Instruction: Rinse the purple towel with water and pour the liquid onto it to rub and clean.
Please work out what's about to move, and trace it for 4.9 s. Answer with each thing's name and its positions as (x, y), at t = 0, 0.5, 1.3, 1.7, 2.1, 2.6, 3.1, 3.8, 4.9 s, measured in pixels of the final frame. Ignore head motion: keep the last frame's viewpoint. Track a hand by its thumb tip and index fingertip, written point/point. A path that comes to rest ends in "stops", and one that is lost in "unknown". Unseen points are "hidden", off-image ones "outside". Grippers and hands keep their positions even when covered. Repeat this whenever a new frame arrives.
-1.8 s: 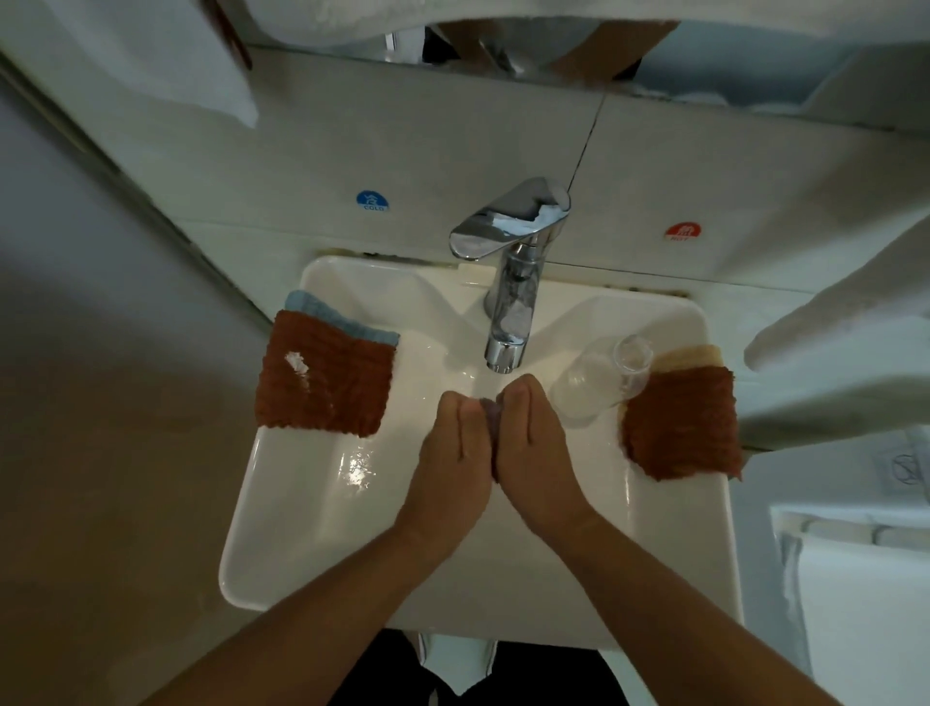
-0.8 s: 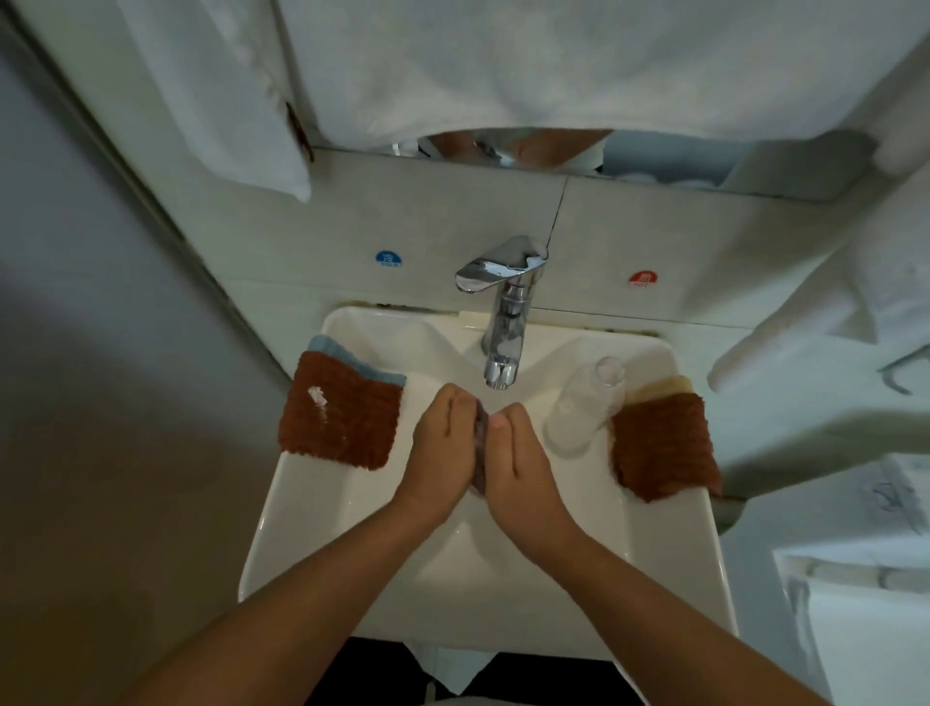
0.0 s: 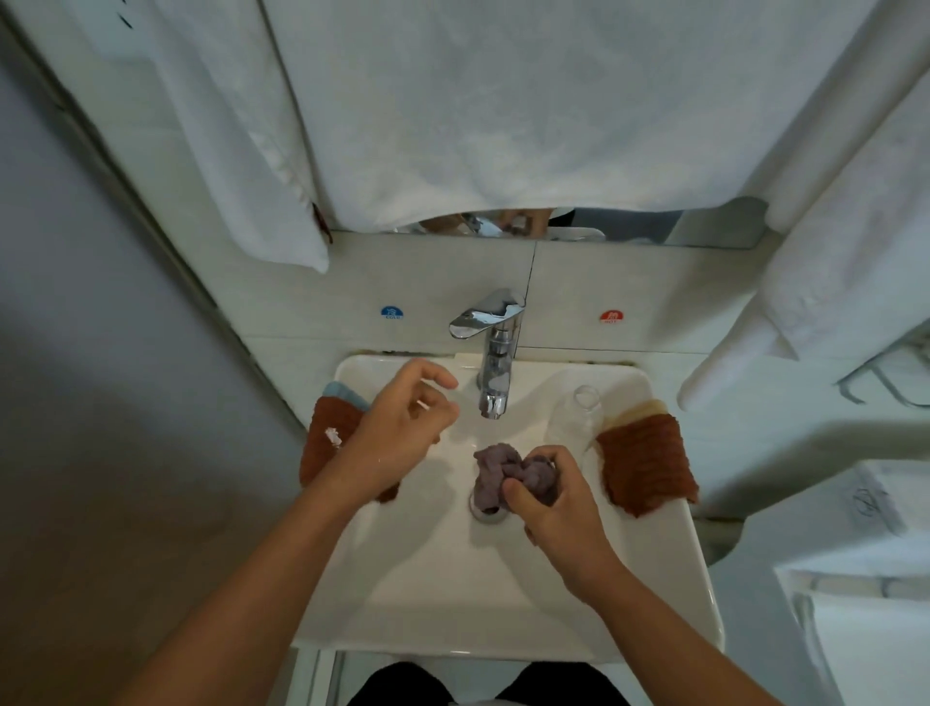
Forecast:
purple towel: (510, 476) (521, 480) (514, 480) (512, 483) (510, 481) (486, 457) (485, 475) (472, 474) (501, 479)
left hand: (451, 405)/(454, 386) (476, 369)/(470, 347) (480, 360)/(478, 334) (447, 409)/(459, 372) (474, 375)/(480, 345) (462, 427)/(473, 436) (468, 448)/(474, 463) (460, 437)/(467, 449) (484, 452)/(488, 469)
right hand: (506, 485)/(524, 472) (516, 490)/(533, 472) (510, 489)/(527, 473) (508, 490)/(525, 475) (506, 488)/(522, 474) (474, 444)/(477, 446) (491, 446)/(482, 454) (479, 448)/(475, 472) (505, 437)/(504, 462)

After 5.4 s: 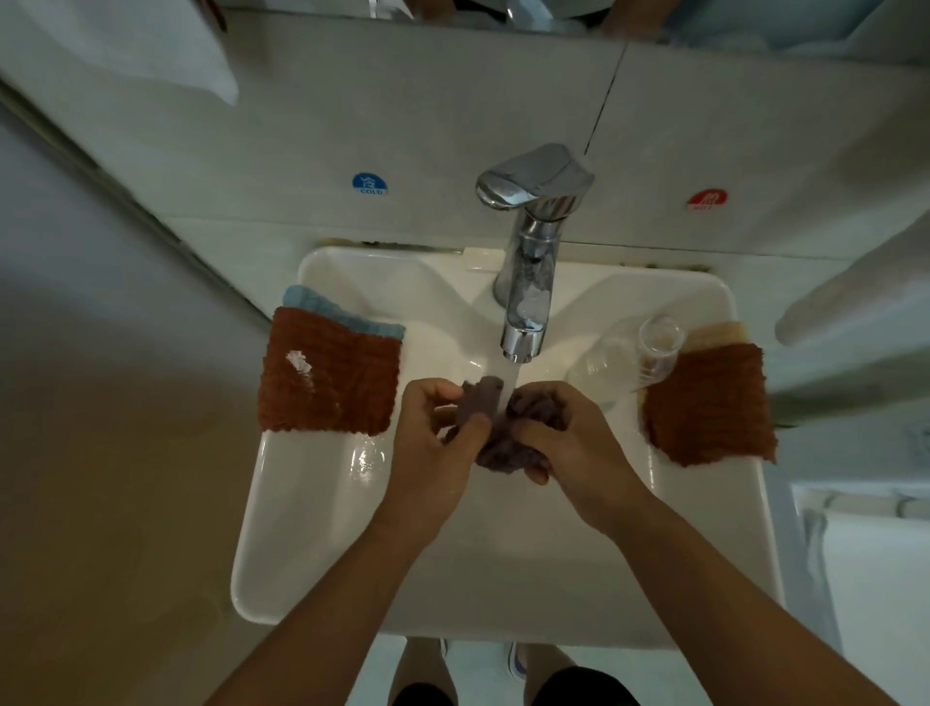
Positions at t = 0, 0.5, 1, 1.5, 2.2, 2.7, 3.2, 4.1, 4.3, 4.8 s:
purple towel: (506, 426) (501, 433) (504, 417) (485, 420) (511, 439) (496, 439) (477, 416) (490, 397) (507, 422) (515, 424)
left hand: (489, 417)/(466, 395) (477, 407)/(493, 407) (465, 387)/(478, 397) (485, 414)/(471, 416) (477, 396)/(500, 421) (479, 400)/(494, 416) (464, 366)/(483, 385) (465, 371)/(486, 375) (480, 380)/(505, 385) (500, 382)/(519, 395)
right hand: (514, 424)/(513, 403) (513, 405)/(519, 396) (540, 389)/(519, 375) (487, 438)/(489, 389) (530, 387)/(519, 382) (496, 389)/(492, 408) (499, 381)/(481, 402) (493, 381)/(497, 390) (504, 355)/(513, 353) (532, 359)/(519, 378)

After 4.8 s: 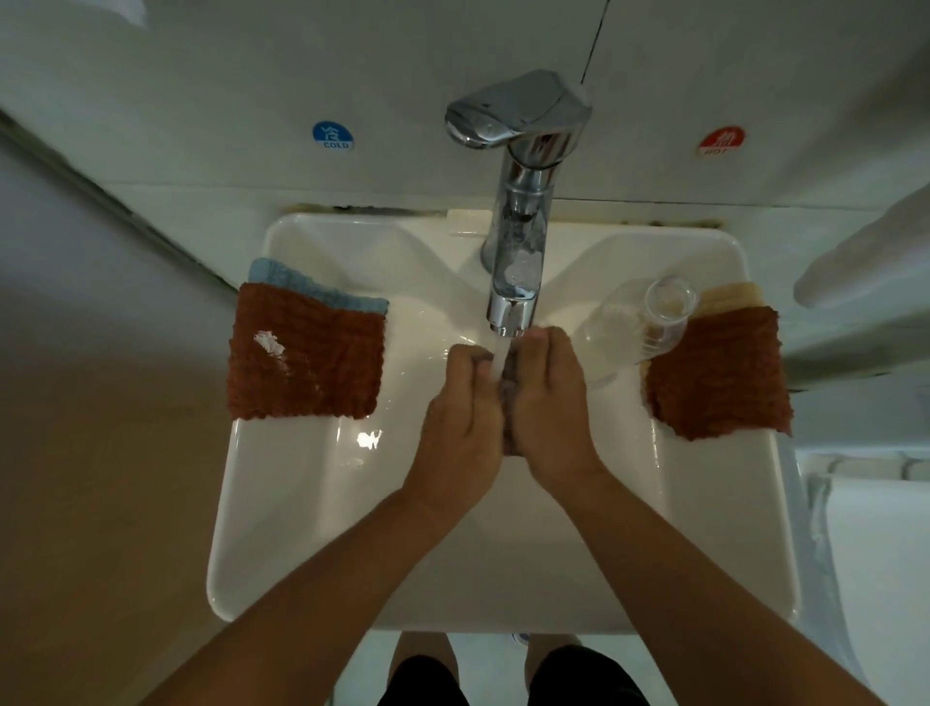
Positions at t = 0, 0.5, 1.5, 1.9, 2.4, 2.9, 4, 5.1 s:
purple towel: (507, 403) (472, 394) (501, 398) (484, 397) (511, 411) (458, 405) (554, 442) (531, 439)
left hand: (489, 358)/(510, 372) (453, 331)/(467, 351) (489, 347)/(493, 360) (477, 327)/(482, 345) (490, 361)/(495, 377) (446, 356)/(452, 379) (500, 391)/(475, 317) (512, 439)/(503, 366)
right hand: (525, 332)/(511, 352) (490, 362)/(488, 382) (516, 326)/(501, 359) (499, 350)/(492, 382) (518, 309)/(506, 344) (470, 358)/(459, 393) (541, 439)/(546, 415) (557, 392)/(543, 360)

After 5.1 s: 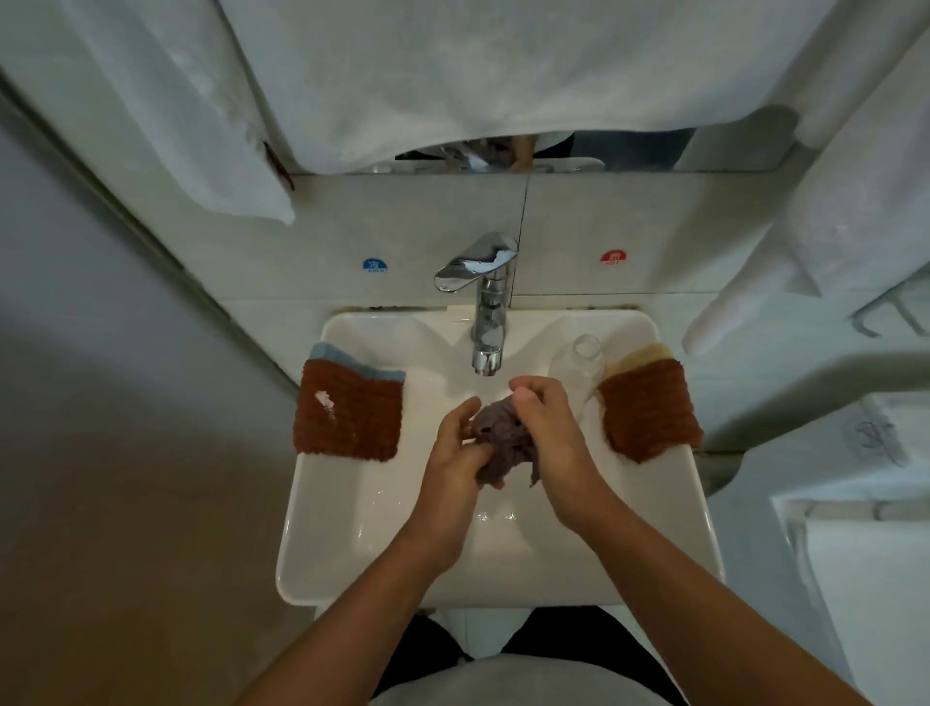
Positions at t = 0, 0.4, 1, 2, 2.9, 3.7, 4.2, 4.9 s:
purple towel: (503, 438) hidden hidden (475, 434) hidden (511, 436) hidden hidden
left hand: (492, 441)/(485, 397) (478, 412)/(491, 431) (460, 417)/(478, 437) (461, 406)/(477, 413) (460, 394)/(484, 415) (479, 414)/(480, 417) (485, 426)/(496, 435) (472, 389)/(487, 413)
right hand: (511, 399)/(507, 388) (491, 398)/(489, 434) (478, 400)/(482, 434) (491, 400)/(488, 423) (480, 392)/(480, 426) (488, 407)/(485, 431) (497, 405)/(501, 433) (496, 383)/(493, 421)

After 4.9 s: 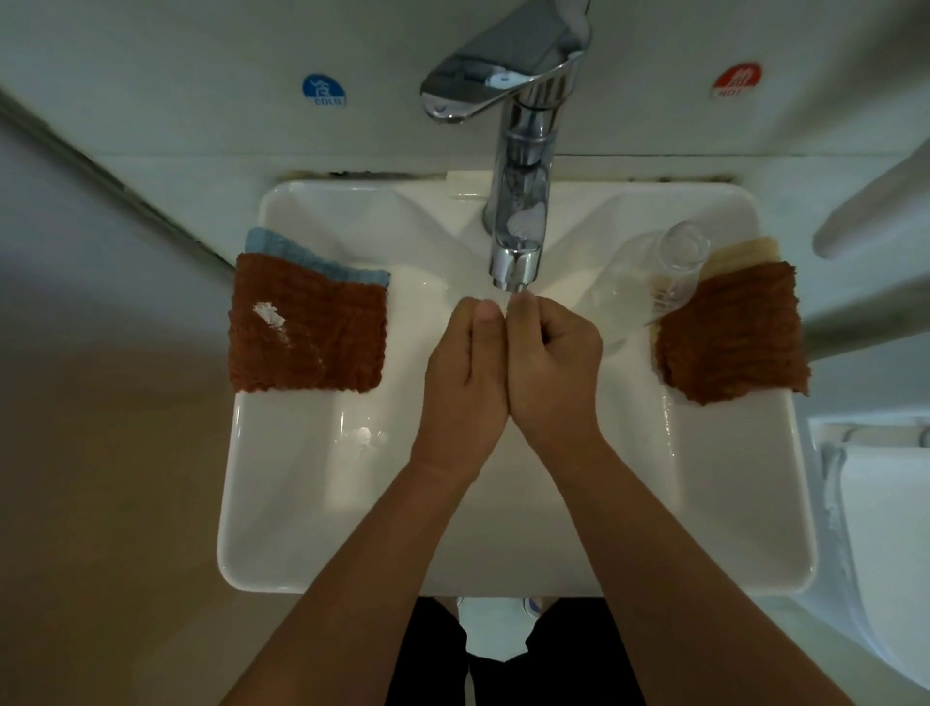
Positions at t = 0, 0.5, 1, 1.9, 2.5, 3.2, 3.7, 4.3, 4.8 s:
purple towel: hidden hidden hidden (555, 383) (651, 375) (702, 331) (669, 361) (625, 344) (638, 325)
left hand: (485, 306)/(507, 342) (473, 304)/(522, 348) (476, 315)/(522, 361) (532, 412)/(521, 337) (617, 315)/(573, 324) (723, 330)/(626, 338) (575, 315)/(617, 340) (478, 430)/(534, 331) (453, 303)/(487, 346)
right hand: (522, 297)/(516, 355) (509, 300)/(502, 364) (509, 310)/(504, 372) (625, 306)/(595, 336) (714, 402)/(695, 299) (794, 344)/(832, 252) (853, 339)/(836, 274) (853, 300)/(805, 268) (868, 255)/(849, 277)

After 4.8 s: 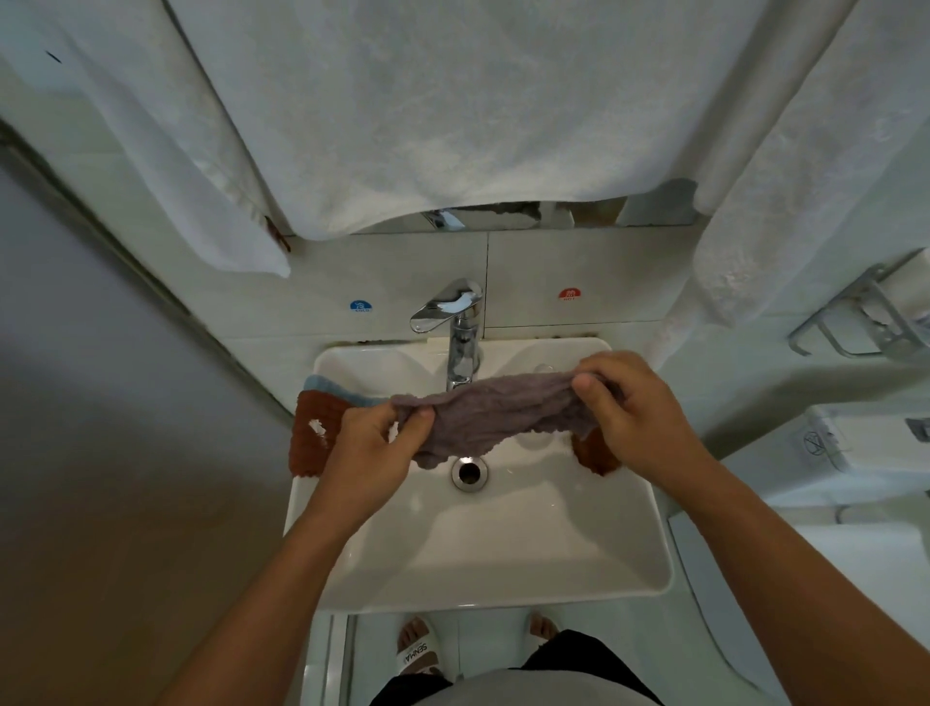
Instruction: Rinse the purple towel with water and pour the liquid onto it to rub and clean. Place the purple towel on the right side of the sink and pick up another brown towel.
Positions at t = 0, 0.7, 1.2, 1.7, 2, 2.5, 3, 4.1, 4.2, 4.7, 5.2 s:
purple towel: (498, 410) (503, 430) (583, 486) (642, 430) (637, 438) (631, 438) (626, 434) (608, 439) stops
left hand: (424, 406)/(438, 423) (416, 417)/(423, 405) (524, 500)/(523, 454) (597, 447)/(594, 416) (603, 457)/(592, 422) (591, 465)/(585, 444) (610, 464)/(610, 415) (329, 470)/(338, 449) (300, 459)/(315, 430) (292, 423)/(298, 388) (292, 426)/(287, 413)
right hand: (576, 379)/(570, 387) (584, 417)/(564, 393) (653, 511)/(645, 446) (701, 449)/(694, 396) (684, 459)/(678, 409) (684, 455)/(670, 408) (663, 468)/(657, 422) (402, 474)/(394, 458) (381, 454)/(374, 443) (371, 422)/(372, 412) (386, 424)/(385, 420)

